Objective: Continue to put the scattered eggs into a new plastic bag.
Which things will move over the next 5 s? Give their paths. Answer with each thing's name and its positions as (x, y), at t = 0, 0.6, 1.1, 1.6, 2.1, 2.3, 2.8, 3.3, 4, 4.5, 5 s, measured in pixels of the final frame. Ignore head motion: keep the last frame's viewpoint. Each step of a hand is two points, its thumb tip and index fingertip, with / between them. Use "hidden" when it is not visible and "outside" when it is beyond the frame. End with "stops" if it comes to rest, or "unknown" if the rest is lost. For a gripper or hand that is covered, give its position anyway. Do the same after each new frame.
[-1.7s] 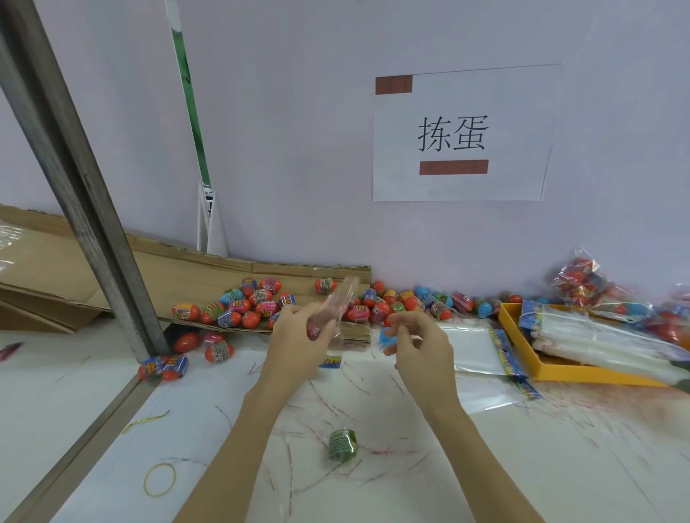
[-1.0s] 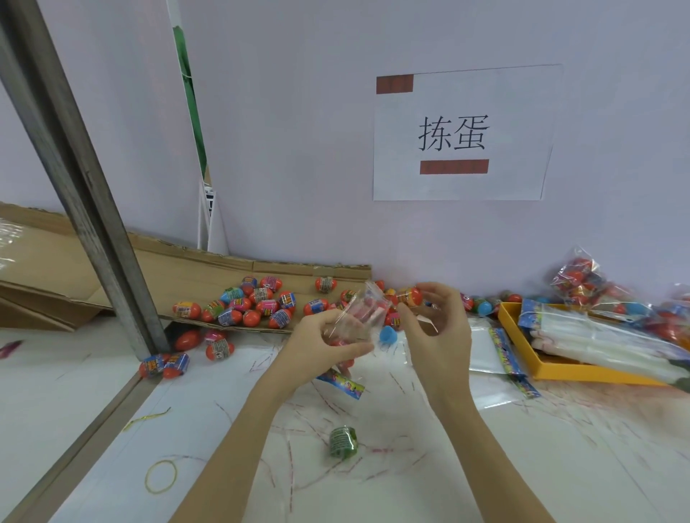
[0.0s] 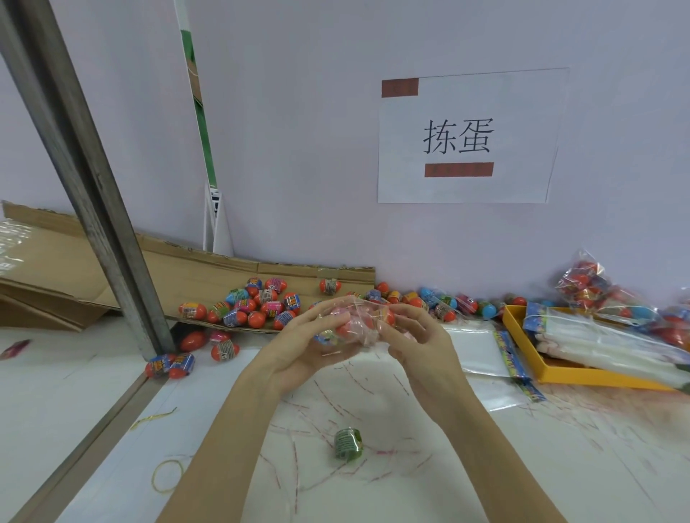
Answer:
clear plastic bag with blue header, holding eggs: (354, 326) (353, 318) (348, 309) (342, 305) (329, 310) (332, 310) (366, 341) (348, 343) (315, 330) (353, 327) (354, 331)
red toy egg with orange wrapper: (383, 316) (385, 312) (384, 312) (368, 311) hidden hidden hidden (352, 356) (362, 349) (368, 345) (357, 348)
red toy egg with pink wrapper: (347, 327) (343, 309) (347, 300) (340, 298) (334, 300) (335, 301) (334, 328) (334, 356) (343, 349) (348, 343) hidden
red toy egg with blue wrapper: (285, 320) (285, 320) (285, 320) (285, 320) (285, 320) (285, 320) (285, 320) (285, 320) (284, 315) (339, 312) (415, 308)
left hand: (353, 317)/(356, 300) (351, 322)/(348, 309) (353, 309)/(354, 311) (357, 300)/(377, 300) (366, 305)/(383, 308) (353, 296)/(378, 299) (369, 317)/(353, 281) (359, 328)/(357, 326) (306, 313)/(300, 337) (356, 307)/(374, 314) (365, 319)/(360, 309)
right hand: (377, 321)/(387, 306) (389, 316)/(396, 303) (390, 312)/(397, 306) (375, 321)/(385, 316) (353, 329)/(350, 318) (355, 329)/(349, 317) (382, 336)/(374, 338) (406, 315)/(391, 301) (403, 345)/(384, 333) (368, 341)/(368, 305) (407, 302)/(405, 290)

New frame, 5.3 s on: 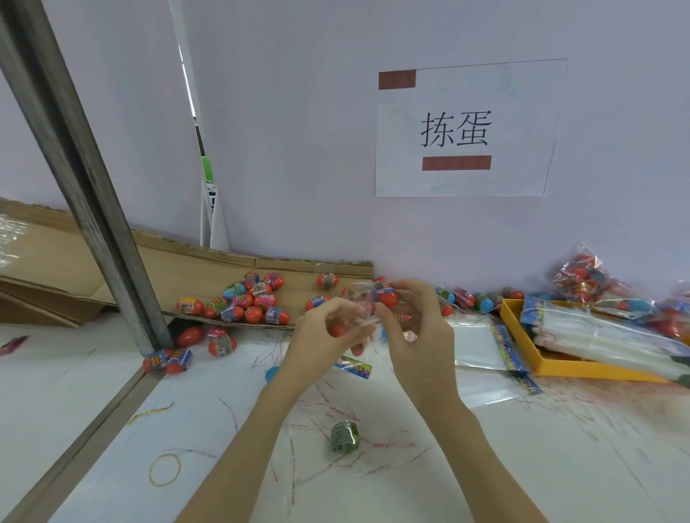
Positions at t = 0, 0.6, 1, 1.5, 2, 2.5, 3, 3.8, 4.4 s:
clear plastic bag with blue header, holding eggs: (357, 332) (356, 339) (358, 336) (307, 351) (350, 340) (347, 347) (349, 349) (346, 357) (333, 344)
red toy egg with orange wrapper: (357, 348) hidden hidden hidden (361, 351) (350, 355) (352, 358) (355, 363) hidden
red toy egg with pink wrapper: hidden hidden hidden hidden (343, 352) hidden hidden hidden (327, 357)
red toy egg with blue wrapper: (386, 297) (356, 328) hidden hidden hidden hidden hidden hidden hidden
red toy egg with blue wrapper: (277, 317) (277, 317) (277, 317) (319, 315) (367, 312) (399, 307) (370, 306) (339, 322) (337, 325)
left hand: (372, 325)/(365, 313) (371, 331)/(372, 324) (373, 325)/(358, 319) (305, 313)/(297, 315) (358, 300)/(370, 291) (364, 313)/(358, 300) (383, 339)/(369, 315) (370, 321)/(364, 303) (345, 299)/(343, 308)
right hand: (379, 307)/(390, 287) (368, 328)/(361, 324) (380, 314)/(367, 324) (384, 315)/(368, 326) (373, 327)/(371, 293) (397, 310)/(396, 300) (375, 317)/(377, 293) (367, 322)/(359, 299) (349, 336)/(342, 332)

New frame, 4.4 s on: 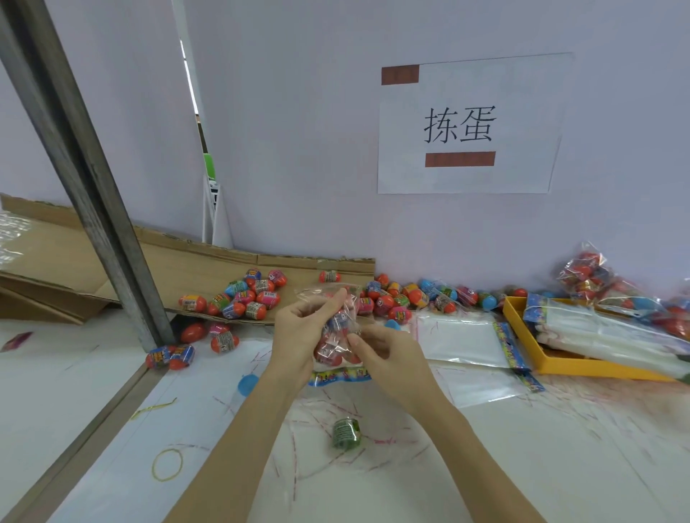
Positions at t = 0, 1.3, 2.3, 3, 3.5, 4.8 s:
clear plastic bag with blue header, holding eggs: (335, 341) (382, 350) (381, 372) (383, 381) (346, 336) (360, 341)
red toy egg with orange wrapper: hidden (396, 369) hidden hidden (352, 355) (372, 362)
red toy egg with pink wrapper: (329, 354) (372, 371) (375, 385) (379, 391) (332, 354) (350, 358)
red toy egg with blue wrapper: hidden (387, 340) hidden hidden hidden (374, 332)
red toy egg with blue wrapper: (339, 321) (367, 343) (374, 355) (375, 363) hidden (355, 333)
left hand: (347, 296)/(345, 305) (351, 303)/(360, 307) (367, 318)/(374, 320) (371, 325)/(379, 322) (322, 292)/(333, 294) (337, 304)/(352, 298)
right hand: (351, 333)/(344, 329) (408, 306)/(413, 299) (381, 318)/(376, 311) (378, 329)/(381, 329) (427, 316)/(428, 317) (388, 315)/(384, 311)

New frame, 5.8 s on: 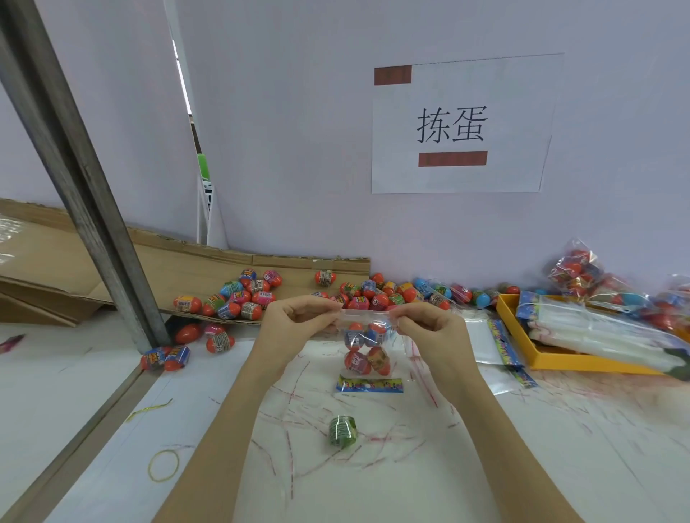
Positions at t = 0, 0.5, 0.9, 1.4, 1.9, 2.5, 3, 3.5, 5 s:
clear plastic bag with blue header, holding eggs: (368, 350) (369, 352) (367, 352) (352, 329) (376, 371) (361, 329) (367, 327) (374, 329) (371, 362)
red toy egg with orange wrapper: (378, 361) (381, 361) (379, 360) (368, 324) (393, 366) hidden hidden hidden (365, 372)
red toy egg with pink wrapper: (357, 362) (360, 363) (358, 365) (352, 347) (375, 387) hidden hidden hidden hidden
red toy egg with blue wrapper: (355, 334) (355, 336) (350, 338) (327, 334) (352, 368) hidden hidden hidden hidden
left hand: (333, 317)/(340, 304) (322, 317)/(338, 309) (346, 321)/(346, 299) (329, 298)/(331, 296) (363, 324)/(363, 328) (331, 306)/(335, 301) (338, 300)/(337, 297) (343, 302)/(346, 311) (365, 324)/(365, 321)
right hand: (399, 322)/(390, 312) (398, 313)/(390, 312) (385, 321)/(386, 307) (398, 335)/(376, 324) (407, 305)/(390, 295) (379, 317)/(373, 325) (397, 304)/(387, 327) (401, 301)/(402, 334) (375, 308)/(376, 311)

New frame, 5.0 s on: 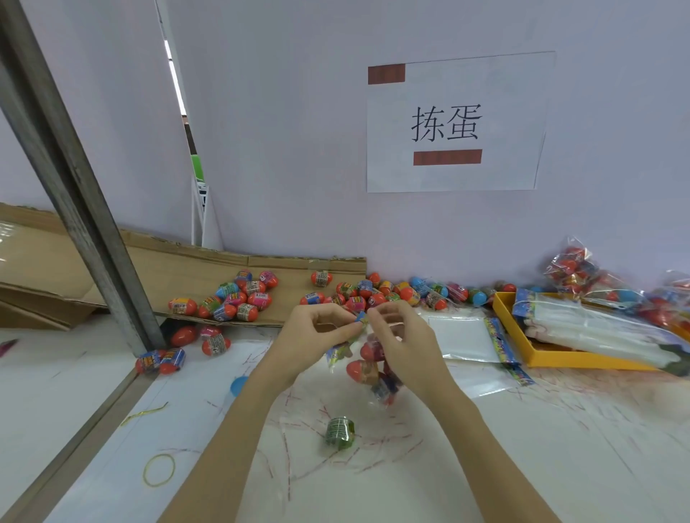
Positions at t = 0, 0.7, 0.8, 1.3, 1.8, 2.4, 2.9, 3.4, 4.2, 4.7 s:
clear plastic bag with blue header, holding eggs: (368, 362) (355, 327) (352, 324) (352, 321) (340, 310) (342, 311) (345, 317) (354, 323) (338, 314) (351, 355)
red toy egg with orange wrapper: (362, 372) (342, 342) (338, 337) (340, 339) (324, 329) hidden hidden hidden hidden hidden
left hand: (361, 324)/(362, 321) (331, 295)/(332, 293) (323, 291)/(323, 290) (323, 287)/(322, 286) (304, 282)/(304, 286) (325, 293)/(326, 298) (332, 288)/(335, 296) (320, 283)/(327, 294) (302, 276)/(310, 286) (351, 301)/(359, 312)
right hand: (371, 308)/(372, 310) (382, 310)/(378, 310) (384, 308)/(381, 308) (390, 298)/(377, 310) (356, 335)/(355, 332) (374, 321)/(362, 292) (376, 311)/(367, 313) (388, 294)/(371, 309) (357, 323)/(349, 323) (378, 304)/(373, 345)

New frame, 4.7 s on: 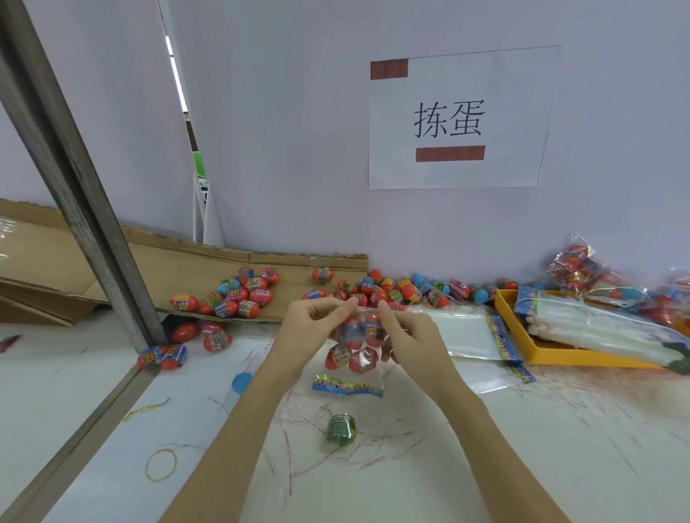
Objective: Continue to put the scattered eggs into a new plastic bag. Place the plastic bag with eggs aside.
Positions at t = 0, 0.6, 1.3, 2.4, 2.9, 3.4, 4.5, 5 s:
clear plastic bag with blue header, holding eggs: (353, 352) (341, 331) (341, 323) (358, 315) outside outside stops
empty clear plastic bag with blue header: (467, 334) (467, 334) (467, 334) (467, 334) (467, 334) (467, 334) (380, 320) (357, 343)
left hand: (353, 298)/(360, 309) (321, 285)/(334, 298) (310, 281)/(306, 277) (318, 288)/(322, 288) (391, 318)/(386, 299) (366, 331)/(375, 325) (365, 310)/(364, 309) (360, 307)/(359, 312)
right hand: (380, 301)/(375, 342) (367, 320)/(359, 324) (357, 328)/(354, 332) (372, 307)/(368, 313) (476, 284)/(436, 276) (435, 289)/(417, 289) (414, 292)/(385, 302) (406, 321)/(415, 333)

